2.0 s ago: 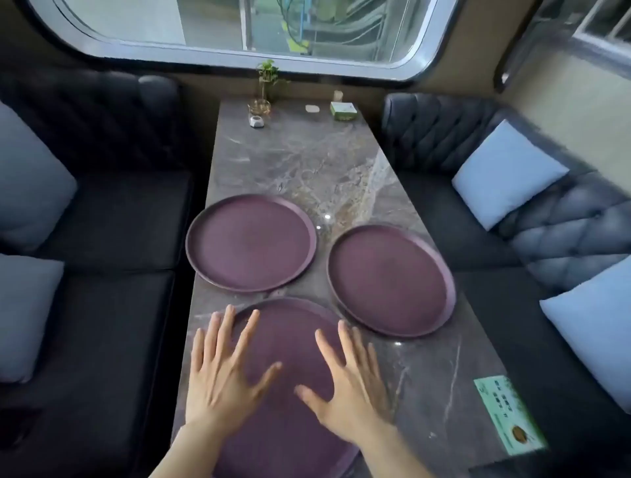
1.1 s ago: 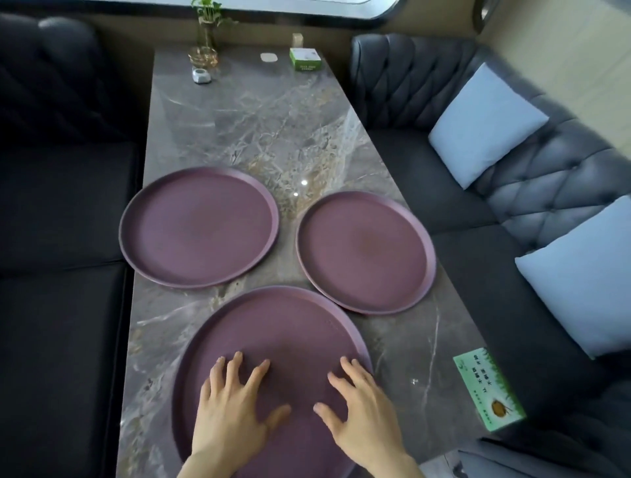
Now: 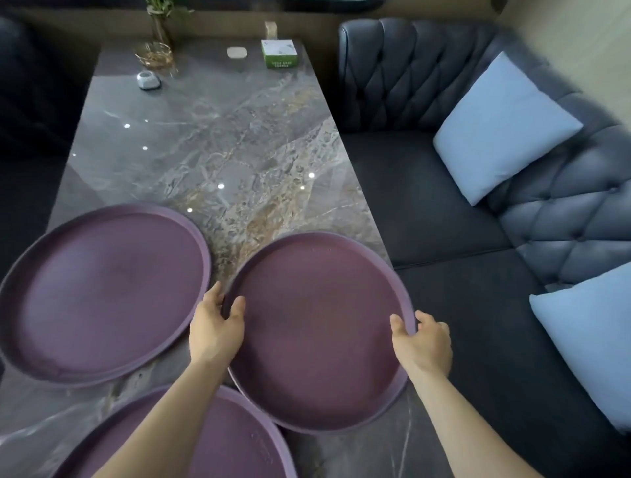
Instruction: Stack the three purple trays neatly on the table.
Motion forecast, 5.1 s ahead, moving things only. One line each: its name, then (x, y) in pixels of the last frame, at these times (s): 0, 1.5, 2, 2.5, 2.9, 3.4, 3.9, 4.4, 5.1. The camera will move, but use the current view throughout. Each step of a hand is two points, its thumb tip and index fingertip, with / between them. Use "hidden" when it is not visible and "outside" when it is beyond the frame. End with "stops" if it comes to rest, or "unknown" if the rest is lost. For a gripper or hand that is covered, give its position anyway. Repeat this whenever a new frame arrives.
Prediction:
round purple tray: (317, 331) outside (254, 441) (258, 416) (258, 416) (258, 416) (258, 416) hidden hidden
round purple tray: (104, 294) (104, 294) (104, 294) (104, 294) (106, 292) (106, 292) (155, 384) outside outside
left hand: (240, 297)/(217, 282) outside outside (13, 375)/outside (5, 312)/outside (2, 320)/outside (23, 392)/(11, 384) outside/(49, 467) outside
right hand: (395, 314)/(419, 312) outside (326, 468)/(323, 439) (254, 328)/(258, 315) (173, 269)/(210, 244) (188, 260)/(211, 244) (267, 366)/(270, 371) outside outside

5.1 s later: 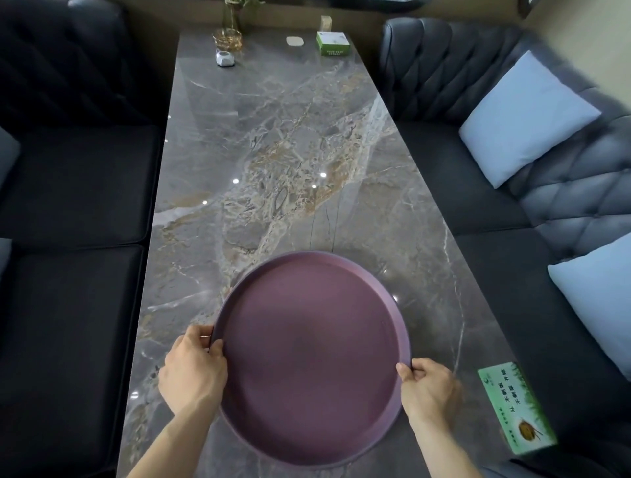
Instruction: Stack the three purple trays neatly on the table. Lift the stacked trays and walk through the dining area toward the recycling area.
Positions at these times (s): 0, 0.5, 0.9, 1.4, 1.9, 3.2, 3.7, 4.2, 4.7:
round purple tray: (312, 358) (311, 355) (311, 355) (311, 356) (283, 289) outside hidden hidden hidden
left hand: (216, 342)/(213, 333) (217, 342)/(211, 336) (218, 341)/(213, 335) (233, 331)/(211, 334) (193, 263)/(156, 265) unknown
right hand: (401, 365)/(404, 366) (401, 361)/(406, 367) (403, 360)/(409, 367) (389, 345)/(408, 352) (373, 254)/(399, 253) unknown

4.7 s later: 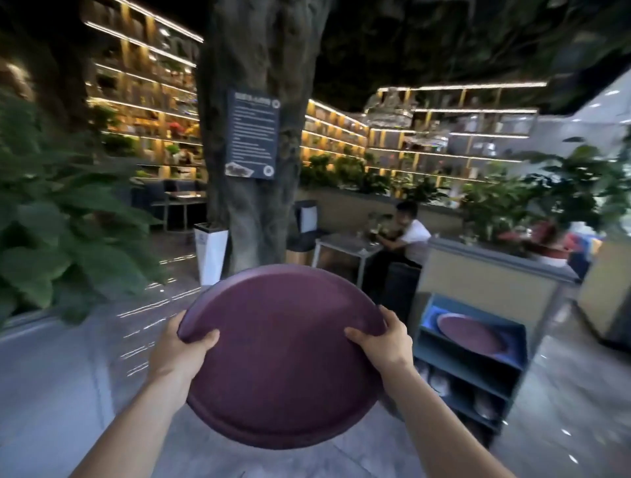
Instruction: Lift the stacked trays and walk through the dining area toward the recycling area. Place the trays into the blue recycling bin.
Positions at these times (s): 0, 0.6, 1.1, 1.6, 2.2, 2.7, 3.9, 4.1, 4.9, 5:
round purple tray: (283, 355) (499, 416) (540, 415) (512, 368) (480, 320) (483, 314) (474, 330) stops
left hand: (218, 336)/(199, 317) (434, 361)/(406, 333) (480, 366)/(452, 341) (467, 337)/(448, 320) (450, 301)/(438, 291) (458, 301)/(447, 292) (452, 319)/(440, 318) (452, 321)/(439, 319) stops
right hand: (345, 330)/(378, 307) (587, 425)/outside (622, 426)/outside (567, 376)/(602, 377) (515, 322)/(540, 324) (513, 319)/(532, 322) (504, 335)/(515, 339) (504, 336)/(514, 340) (508, 337)/(508, 338) (508, 337)/(509, 338)

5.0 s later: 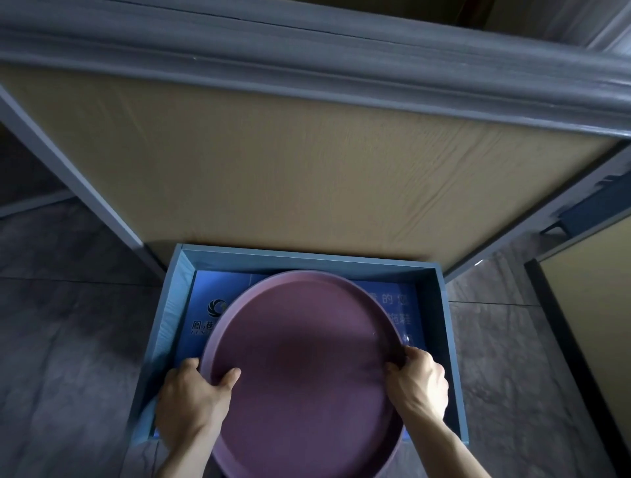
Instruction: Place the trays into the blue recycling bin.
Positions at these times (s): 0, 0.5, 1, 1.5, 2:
left hand: (240, 376)/(199, 375) (244, 376)/(201, 371) (242, 374)/(201, 372) (307, 425)/(281, 345) (311, 450)/(293, 350)
right hand: (394, 365)/(394, 357) (392, 366)/(395, 356) (402, 380)/(399, 352) (333, 429)/(361, 353) (323, 452)/(340, 356)

